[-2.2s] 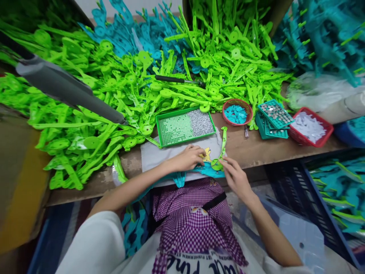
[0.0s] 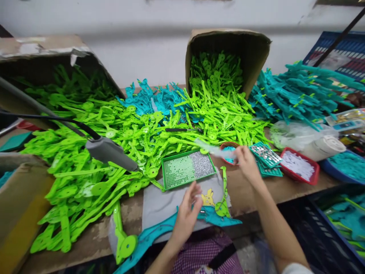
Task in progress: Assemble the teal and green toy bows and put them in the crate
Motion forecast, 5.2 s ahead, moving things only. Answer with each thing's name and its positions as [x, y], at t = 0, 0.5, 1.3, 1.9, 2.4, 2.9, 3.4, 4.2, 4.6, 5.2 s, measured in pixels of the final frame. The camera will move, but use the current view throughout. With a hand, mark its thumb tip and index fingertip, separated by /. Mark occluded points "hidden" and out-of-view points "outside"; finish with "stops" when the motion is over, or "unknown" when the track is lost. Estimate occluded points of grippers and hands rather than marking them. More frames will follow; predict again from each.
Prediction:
clear plastic blade insert: [212, 149] [224, 185] [234, 188] [231, 187] [232, 189] [230, 190] [230, 190] [230, 194] stops
left hand: [199, 197]/[196, 182] [225, 188]/[225, 186] [225, 207]/[224, 192] [223, 205]/[225, 192] stops
right hand: [234, 150]/[233, 154] [229, 199]/[226, 194] [234, 196]/[235, 189] [231, 194]/[232, 188] [233, 197]/[234, 191] [230, 197]/[232, 184] [231, 191]/[232, 181] [229, 183]/[226, 172] [231, 181]/[225, 173] [231, 179]/[225, 170]

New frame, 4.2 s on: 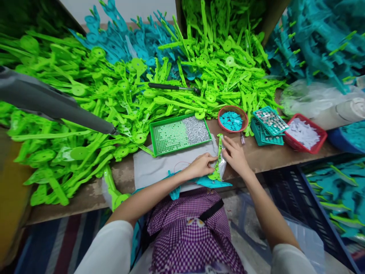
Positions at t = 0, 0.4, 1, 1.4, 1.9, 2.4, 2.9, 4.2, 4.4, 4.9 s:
teal toy bow with green limbs: [175, 189] [175, 189] [175, 189] [175, 189] [176, 181] [174, 184] stops
green bow limb half: hidden hidden hidden hidden hidden hidden [199, 102] [185, 162] [175, 164] [170, 161]
left hand: [214, 170]/[221, 159] [213, 170]/[221, 159] [214, 170]/[219, 158] [216, 169]/[220, 158] [193, 160]/[196, 153] [183, 166]/[187, 162] [168, 168]/[174, 161] [159, 149]/[160, 141] [148, 160]/[148, 153] [145, 162]/[144, 155]
right hand: [224, 150]/[222, 138] [226, 148]/[220, 140] [226, 146]/[221, 137] [233, 144]/[228, 140] [238, 147]/[234, 143] [221, 149]/[218, 143] [201, 111]/[200, 108] [224, 142]/[217, 144] [199, 123]/[200, 118] [206, 102]/[207, 104]

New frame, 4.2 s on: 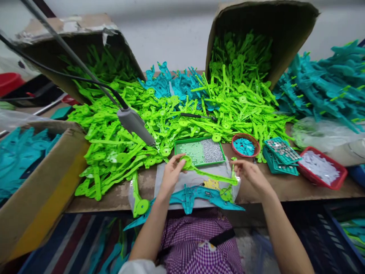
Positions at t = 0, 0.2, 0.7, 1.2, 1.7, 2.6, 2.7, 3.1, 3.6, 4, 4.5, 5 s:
green bow limb half: [206, 174] [196, 175] [193, 173] [189, 141] [199, 132] stops
green bow limb half: hidden hidden [221, 134] [219, 154] [257, 157] [237, 166] [237, 166] [235, 184] [235, 181] [234, 180] [233, 179] [232, 182]
left hand: [186, 161]/[185, 155] [175, 169]/[173, 164] [173, 169]/[170, 165] [179, 143]/[174, 141] [208, 176]/[212, 164] [238, 160]/[238, 165] [239, 174]/[237, 173] [244, 197]/[239, 184] [241, 191]/[237, 177] [239, 190]/[234, 176] [236, 189]/[233, 183] [231, 193]/[229, 189]
right hand: [239, 163]/[231, 164] [217, 144]/[218, 141] [225, 129]/[225, 131] [250, 126]/[248, 129] [287, 166]/[285, 171] [235, 189]/[237, 189] [224, 195]/[223, 190] [240, 179]/[240, 166] [240, 173]/[237, 163] [238, 172]/[235, 163] [236, 169]/[233, 163] [235, 168]/[233, 163]

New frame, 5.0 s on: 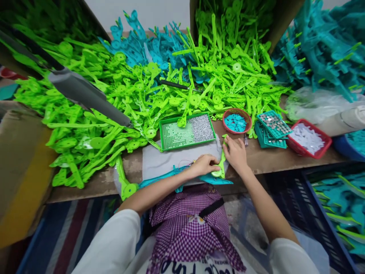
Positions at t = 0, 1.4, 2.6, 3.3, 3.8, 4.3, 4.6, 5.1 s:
green bow limb half: [222, 160] [222, 155] hidden [220, 157] [221, 155] [222, 156] [221, 149] [221, 149]
gray electric screwdriver: [87, 96] [87, 96] [89, 103] [189, 108] [211, 104] [239, 98] [192, 115] [194, 116]
right hand: [225, 146]/[223, 141] [223, 171]/[229, 170] [72, 107]/[84, 101] [177, 111]/[182, 109] unknown

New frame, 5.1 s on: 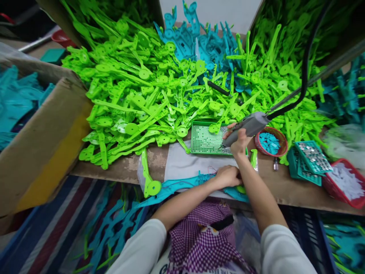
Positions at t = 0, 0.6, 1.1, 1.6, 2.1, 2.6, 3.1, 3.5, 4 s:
green bow limb half: [252, 166] [264, 175] [267, 174] [260, 172] [255, 164] [254, 165] [258, 172] [263, 176] [261, 173]
gray electric screwdriver: [246, 128] [320, 141] [302, 133] [323, 144] [254, 134] [250, 134] [284, 154] [323, 175] [310, 172]
right hand: [243, 129]/[232, 129] [323, 138]/[303, 137] [303, 131]/[289, 132] [315, 141]/[285, 133] [253, 136]/[238, 133] [247, 138]/[234, 134] unknown

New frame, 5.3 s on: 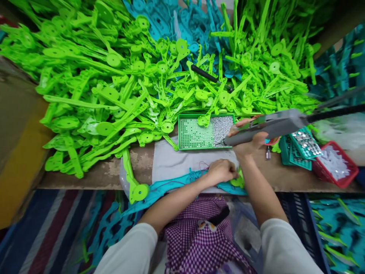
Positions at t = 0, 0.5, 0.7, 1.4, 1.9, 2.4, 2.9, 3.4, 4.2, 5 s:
teal toy bow with green limbs: [189, 179] [189, 179] [189, 179] [189, 179] [189, 181] [195, 187] [193, 182] [193, 189] [194, 182] [193, 184]
green bow limb half: [240, 174] [250, 170] [252, 173] [255, 177] [257, 204] stops
gray electric screwdriver: [267, 127] [328, 201] [325, 201] [298, 192] [280, 140] [276, 126] stops
left hand: [238, 175]/[234, 174] [239, 175]/[234, 174] [239, 176]/[235, 174] [239, 175]/[234, 174] [225, 173]/[220, 170] [210, 184]/[210, 178] [190, 173]/[190, 170] [196, 191]/[193, 188] [202, 176]/[202, 166] [205, 174]/[205, 171]
right hand: [267, 135]/[240, 126] [332, 222]/[284, 186] [328, 219]/[283, 184] [293, 204]/[270, 180] [264, 148]/[252, 141] [245, 173]/[256, 159] [221, 182]/[220, 179] [192, 208]/[197, 191] [190, 210]/[188, 199] [195, 212]/[191, 202]

